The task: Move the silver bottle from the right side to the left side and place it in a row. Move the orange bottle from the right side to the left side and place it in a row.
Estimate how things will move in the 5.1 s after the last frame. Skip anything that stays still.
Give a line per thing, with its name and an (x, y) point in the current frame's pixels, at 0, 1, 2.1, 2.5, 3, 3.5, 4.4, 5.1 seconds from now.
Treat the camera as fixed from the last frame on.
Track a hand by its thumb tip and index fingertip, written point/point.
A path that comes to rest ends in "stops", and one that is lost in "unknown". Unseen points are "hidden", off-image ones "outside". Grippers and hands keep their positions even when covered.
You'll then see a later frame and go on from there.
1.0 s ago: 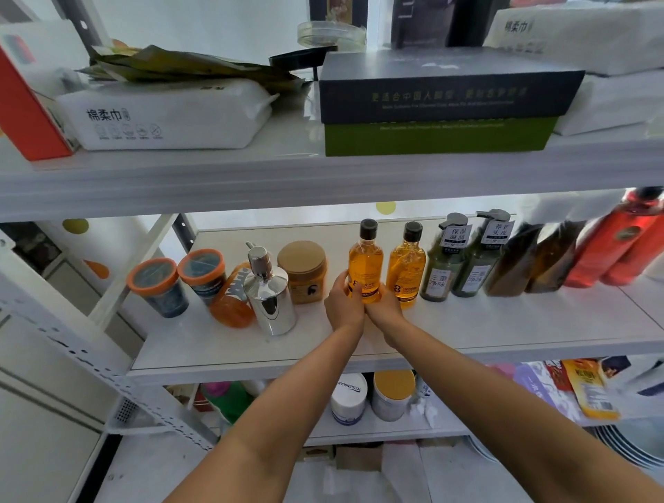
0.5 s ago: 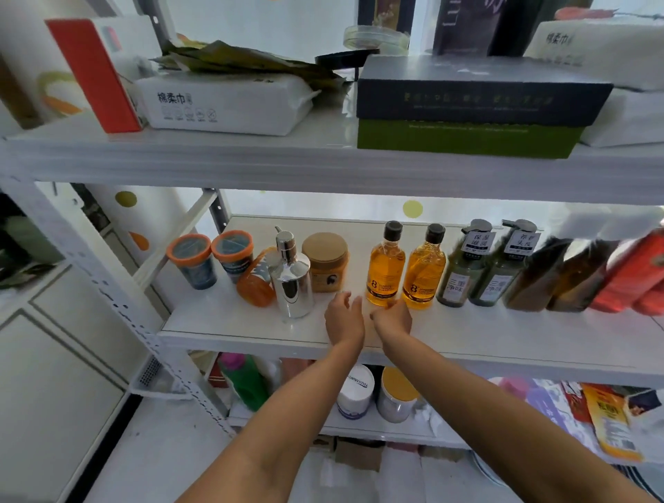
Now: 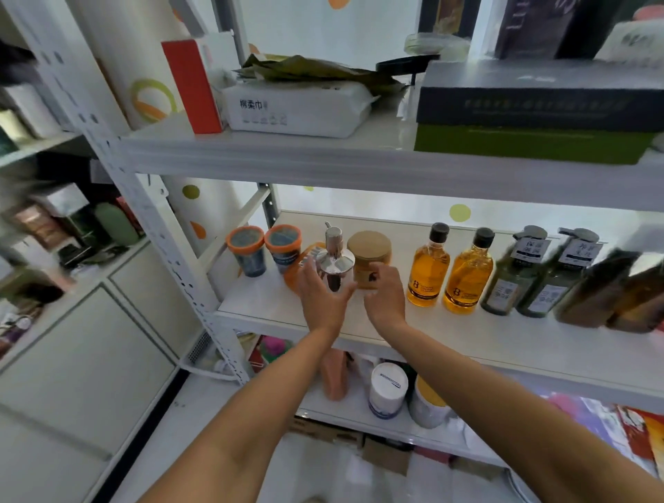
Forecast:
orange pump bottle: (304, 269) (304, 269) (315, 261) (310, 263) (303, 265) (296, 269) (303, 269) (303, 267)
tan jar with gold lid: (369, 257) (377, 269) (388, 265) stops
dark cup with orange rim: (248, 250) (248, 250) (248, 250) (248, 250) (248, 250) (248, 250) (255, 241) (269, 232)
dark cup with orange rim: (284, 247) (284, 247) (284, 247) (284, 247) (284, 247) (284, 247) (274, 234) (268, 218)
left hand: (354, 280)/(313, 256) (350, 279)/(335, 249) (323, 278)/(292, 259) (316, 274)/(288, 276) (305, 289)/(283, 277) (289, 292)/(276, 268) (282, 248)/(287, 228) (276, 261)/(283, 230)
right hand: (373, 290)/(373, 265) (376, 270)/(365, 236) (332, 257)/(355, 238) (316, 271)/(321, 294) (278, 274)/(308, 277) (281, 293)/(309, 270) (291, 281)/(315, 266) (287, 283)/(311, 270)

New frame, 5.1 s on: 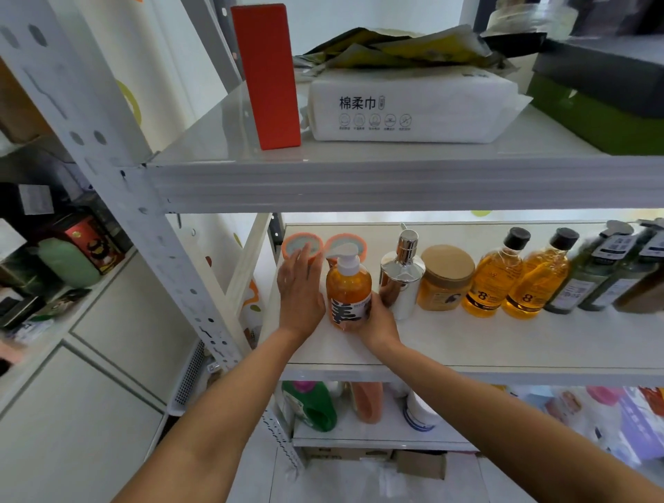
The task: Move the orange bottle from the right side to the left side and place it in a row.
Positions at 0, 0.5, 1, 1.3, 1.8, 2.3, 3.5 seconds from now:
orange pump bottle: (349, 292) (330, 287) (333, 288) (339, 289) (351, 282) stops
dark cup with orange rim: (303, 257) (301, 260) (301, 260) (301, 260) (301, 260) (302, 261) (317, 253)
left hand: (313, 290)/(320, 253) (344, 308)/(312, 268) (344, 307)/(318, 270) (349, 306)/(326, 268) (359, 300)/(340, 263) (319, 285)/(272, 254) (332, 268)/(300, 233)
right hand: (337, 315)/(357, 294) (334, 311)/(340, 298) (377, 304)/(405, 302) (371, 299)/(400, 299) (372, 303)/(402, 302) (335, 303)/(358, 303) (340, 305)/(359, 306)

